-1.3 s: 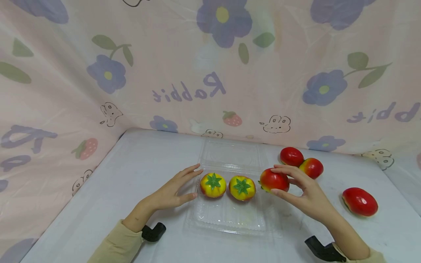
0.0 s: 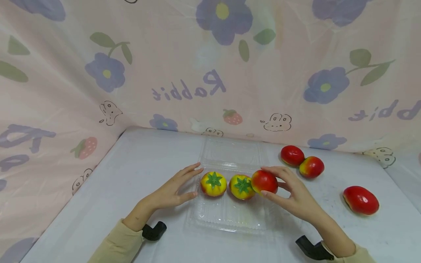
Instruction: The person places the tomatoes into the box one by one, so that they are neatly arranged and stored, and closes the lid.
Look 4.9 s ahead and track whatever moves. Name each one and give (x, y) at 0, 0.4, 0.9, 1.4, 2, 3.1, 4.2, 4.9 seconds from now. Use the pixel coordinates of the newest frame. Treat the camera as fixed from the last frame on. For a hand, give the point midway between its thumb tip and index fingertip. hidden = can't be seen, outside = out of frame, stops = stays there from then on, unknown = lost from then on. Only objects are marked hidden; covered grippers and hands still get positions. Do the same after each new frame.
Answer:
red and yellow tomato: (264, 183) (263, 185) (264, 184) (265, 184) (265, 185) (265, 187) (257, 189) (257, 189)
right hand: (265, 182) (263, 184) (265, 183) (267, 183) (267, 183) (265, 190) (261, 192) (271, 184)

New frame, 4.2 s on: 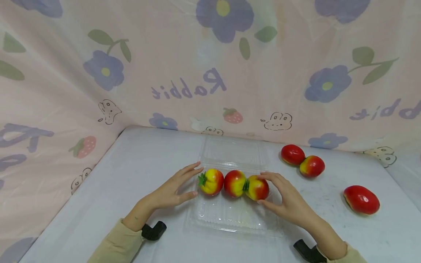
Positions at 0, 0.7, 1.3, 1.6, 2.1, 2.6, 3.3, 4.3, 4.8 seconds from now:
right hand: (262, 191) (272, 184) (283, 177) (289, 174) (300, 169) (306, 167) (310, 162) (312, 164) (316, 165)

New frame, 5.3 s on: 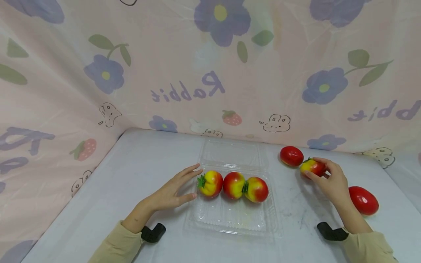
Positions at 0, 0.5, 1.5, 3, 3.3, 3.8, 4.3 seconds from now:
red and yellow tomato: (313, 169) (310, 167) (299, 163) (281, 166) (277, 167) (268, 170) (260, 174)
right hand: (314, 165) (312, 164) (301, 161) (282, 167) (278, 169) (270, 172) (262, 176)

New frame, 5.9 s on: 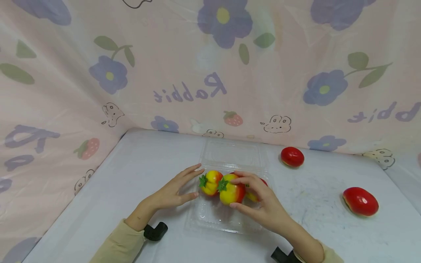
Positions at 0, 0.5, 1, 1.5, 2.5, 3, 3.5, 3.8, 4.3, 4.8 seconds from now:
red and yellow tomato: (232, 190) (224, 196) (218, 203) (214, 207) (213, 208) (213, 208) (212, 208) stops
right hand: (234, 195) (225, 201) (218, 207) (215, 210) (216, 210) (216, 208) stops

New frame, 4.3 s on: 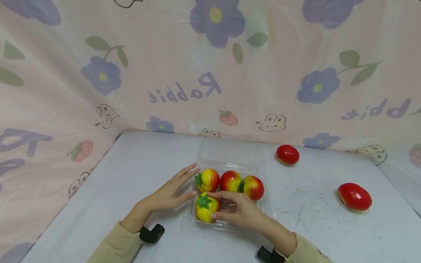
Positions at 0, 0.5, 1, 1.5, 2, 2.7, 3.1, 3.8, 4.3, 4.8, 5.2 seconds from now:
right hand: (211, 207) (210, 208) (214, 206) (232, 205) (253, 198) (269, 194) (272, 192) (281, 184) (284, 179) (284, 175) (284, 173)

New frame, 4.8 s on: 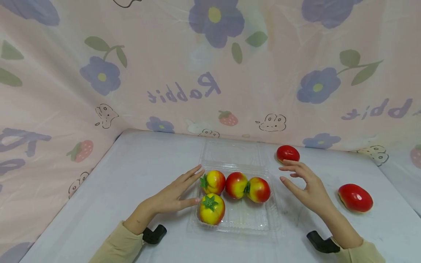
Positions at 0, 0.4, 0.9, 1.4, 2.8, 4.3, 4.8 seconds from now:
right hand: (283, 175) (283, 173) (282, 169) (282, 166) (284, 162) (285, 156) (287, 155)

